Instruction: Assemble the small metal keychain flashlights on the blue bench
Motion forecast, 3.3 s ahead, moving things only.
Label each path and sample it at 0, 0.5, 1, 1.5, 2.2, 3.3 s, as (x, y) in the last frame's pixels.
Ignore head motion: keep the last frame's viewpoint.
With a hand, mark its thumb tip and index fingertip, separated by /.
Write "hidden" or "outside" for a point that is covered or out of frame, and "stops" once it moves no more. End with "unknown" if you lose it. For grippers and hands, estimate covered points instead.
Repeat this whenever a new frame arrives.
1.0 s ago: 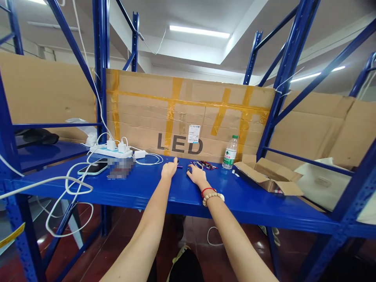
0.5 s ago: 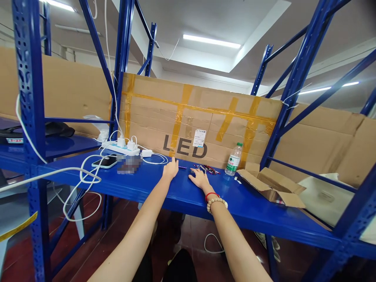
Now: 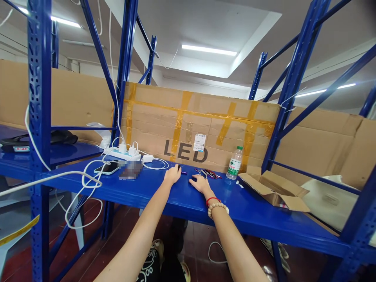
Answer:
black metal flashlight body: (179, 168) (180, 171) (180, 171) (181, 173) (184, 173) (189, 177)
left hand: (181, 167)/(179, 168) (182, 170)/(180, 172) (183, 172)/(181, 175) (184, 172)/(180, 178) (188, 173)/(183, 178) (194, 176)/(188, 182)
right hand: (191, 179)/(192, 175) (198, 179)/(195, 177) (198, 179)/(195, 177) (197, 178)/(195, 177) (197, 173)/(197, 172) (193, 171)/(193, 169)

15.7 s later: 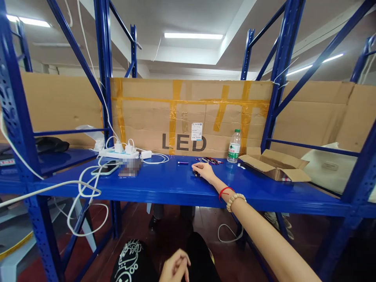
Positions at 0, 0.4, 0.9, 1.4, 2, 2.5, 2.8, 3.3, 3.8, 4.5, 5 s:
black metal flashlight body: (196, 173) (193, 169) (189, 164) (186, 160) (181, 160) stops
left hand: (191, 254)/(190, 265) (198, 163)/(199, 160) (194, 160)/(192, 166) (188, 162)/(186, 166) (181, 163)/(183, 163) (184, 159)/(182, 168) (186, 159)/(185, 165) stops
right hand: (191, 166)/(190, 167) (188, 153)/(187, 151) (187, 156)/(186, 156) (189, 155)/(185, 155) (188, 154)/(184, 156) (187, 157)/(188, 160) (187, 157)/(187, 160) (186, 159)/(188, 162) (186, 160)/(188, 162) (186, 160)/(187, 162) (186, 159)/(184, 159)

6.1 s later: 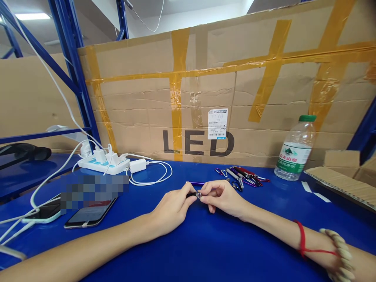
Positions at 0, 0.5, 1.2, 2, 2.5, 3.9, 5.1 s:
left hand: (195, 196)/(195, 199) (196, 199)/(197, 202) (198, 201)/(199, 203) (197, 195)/(201, 193) (196, 193)/(200, 197) (196, 198)/(200, 199) (197, 196)/(205, 194)

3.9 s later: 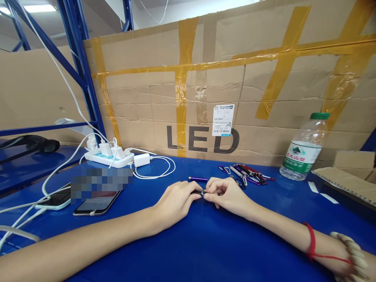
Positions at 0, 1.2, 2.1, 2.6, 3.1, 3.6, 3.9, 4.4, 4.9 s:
small metal flashlight end cap: (203, 193) (204, 191) (201, 184) (201, 187) (206, 195) (204, 193) (204, 193) (203, 190) (202, 188)
left hand: (199, 193)/(203, 194) (200, 191)/(209, 189) (197, 187)/(202, 190) (196, 187)/(201, 196) (200, 194)/(202, 198) (201, 195)/(203, 197) (200, 194)/(201, 196) (201, 193)/(207, 188) (200, 189)/(206, 187)
right hand: (203, 197)/(210, 199) (204, 194)/(209, 195) (204, 185)/(204, 182) (207, 189)/(202, 188) (206, 194)/(207, 201) (204, 194)/(212, 199) (203, 193)/(210, 198) (204, 190)/(209, 194) (205, 188)/(205, 185)

